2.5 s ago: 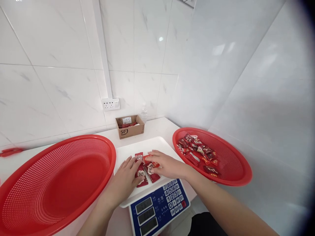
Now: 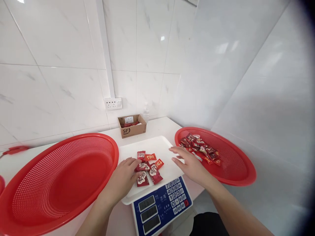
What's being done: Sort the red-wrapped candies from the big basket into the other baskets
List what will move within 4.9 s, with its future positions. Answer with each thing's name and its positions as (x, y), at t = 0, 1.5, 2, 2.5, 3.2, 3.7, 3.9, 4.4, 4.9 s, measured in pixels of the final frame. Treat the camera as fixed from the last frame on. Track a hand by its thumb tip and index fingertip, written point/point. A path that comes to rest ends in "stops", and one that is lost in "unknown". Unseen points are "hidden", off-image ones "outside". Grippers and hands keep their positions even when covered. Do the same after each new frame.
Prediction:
dark red candy with cream label: (155, 174) (159, 171) (161, 169) (163, 165) (163, 165) (163, 165) (163, 165) (163, 160) (155, 150)
brown-red candy packet: (143, 167) (104, 174) stops
left hand: (140, 170)/(143, 162) (169, 176)/(161, 154) (162, 163)/(157, 153) (157, 166)/(153, 158) (118, 149)/(119, 152) (122, 152)/(121, 147) (156, 163)/(152, 148) (169, 163)/(162, 159) (158, 151)/(155, 152)
right hand: (174, 157)/(169, 150) (193, 164)/(188, 158) stops

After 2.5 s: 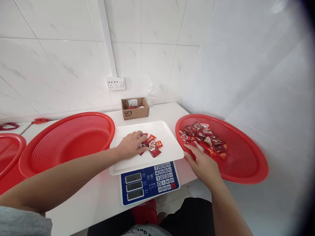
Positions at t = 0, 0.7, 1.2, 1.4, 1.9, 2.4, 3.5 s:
dark red candy with cream label: (154, 149) (154, 149) (154, 149) (154, 149) (157, 143) (149, 133) hidden
left hand: (149, 148)/(147, 140) (110, 128)/(113, 131) (115, 132)/(116, 127) (146, 145)/(146, 131) (162, 148)/(156, 143) (152, 135)/(149, 135) (109, 127)/(107, 130)

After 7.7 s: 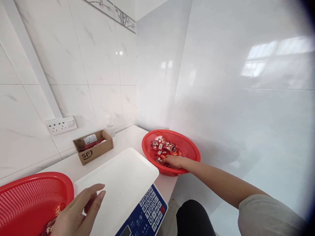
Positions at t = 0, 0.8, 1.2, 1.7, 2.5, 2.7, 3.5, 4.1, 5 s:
red candy packet with white ends: hidden (126, 175) (107, 195) (107, 193) (107, 192) (107, 193) (107, 196) (107, 193) (119, 199)
dark red candy with gold print: hidden (131, 163) (128, 174) (122, 191) (120, 196) (121, 202) (127, 189) (126, 188) (118, 184)
small square red candy: hidden (125, 160) (128, 163) (129, 171) (113, 179) stops
left hand: (101, 193)/(100, 189) (108, 193)/(111, 184) (110, 204)/(113, 186) (109, 203)/(115, 192) (112, 205)/(117, 198) (116, 209)/(121, 191) (98, 194)/(101, 183) (107, 196)/(112, 176) (122, 201)/(119, 202)
right hand: (168, 169)/(164, 165) (126, 170)/(122, 163) (134, 173)/(124, 170) (131, 176)/(127, 176) (124, 200)/(116, 193) (125, 205)/(114, 202) (130, 191)/(124, 188) (129, 191)/(124, 177) (115, 214)/(117, 205)

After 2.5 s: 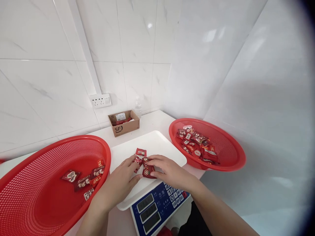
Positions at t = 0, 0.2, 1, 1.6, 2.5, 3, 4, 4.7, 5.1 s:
red candy packet with white ends: (137, 162) (137, 163) (135, 165) (137, 163) (151, 171) (153, 172) (153, 172) (150, 166) (152, 167)
dark red candy with gold print: (149, 169) (150, 174) (155, 165) (154, 164) (152, 159) stops
left hand: (141, 173)/(145, 169) (144, 178)/(148, 165) (130, 161)/(131, 154) (137, 165)/(142, 150) (154, 174)/(150, 174) (150, 166)/(149, 175) (158, 176)/(154, 181) (153, 167)/(152, 175) (155, 168)/(153, 178)
right hand: (152, 173)/(144, 165) (153, 177)/(143, 172) (157, 168)/(151, 163) (156, 167)/(151, 154) (149, 182)/(148, 175) (147, 176)/(146, 175) (152, 166)/(150, 178) (154, 167)/(148, 171) (156, 168)/(150, 175)

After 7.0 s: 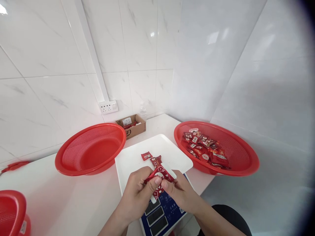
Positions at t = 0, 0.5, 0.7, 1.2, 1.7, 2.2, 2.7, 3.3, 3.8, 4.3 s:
red candy packet with white ends: (160, 179) (163, 177) (163, 177) (163, 178) (162, 171) (163, 174) (160, 176) (160, 175) (158, 175) (160, 176)
left hand: (160, 175)/(149, 189) (157, 168)/(153, 185) (158, 169)/(156, 186) (158, 169)/(150, 185) (164, 175)/(161, 186) (166, 177)/(160, 189) (164, 179)/(165, 185) (162, 176)/(161, 175) (159, 174)/(159, 174) (159, 179)/(158, 177)
right hand: (161, 180)/(150, 180) (155, 190)/(155, 187) (154, 185)/(156, 187) (159, 178)/(157, 182) (166, 167)/(161, 176) (164, 170)/(158, 181) (161, 174)/(159, 176) (160, 173)/(158, 174) (161, 174)/(157, 175) (158, 178)/(159, 176)

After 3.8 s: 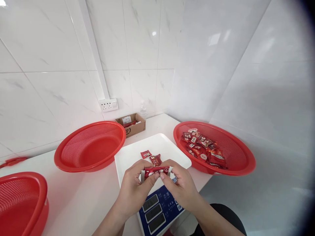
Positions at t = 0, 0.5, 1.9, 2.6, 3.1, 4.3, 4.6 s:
red candy packet with white ends: (157, 172) (160, 174) (158, 172) (157, 174) (161, 181) (134, 163) (129, 162)
dark red candy with gold print: (156, 160) (156, 160) (156, 160) (156, 160) (156, 160) (158, 162) (152, 166)
left hand: (158, 171)/(159, 171) (158, 176)/(157, 175) (161, 171)/(164, 170) (160, 171)/(158, 182) (157, 173)/(158, 172) (141, 161)/(141, 153) (155, 172)/(156, 164)
right hand: (161, 172)/(156, 172) (157, 175)/(159, 174) (161, 167)/(164, 173) (161, 170)/(163, 179) (160, 182)/(164, 189) (159, 166)/(153, 159) (153, 169)/(156, 179)

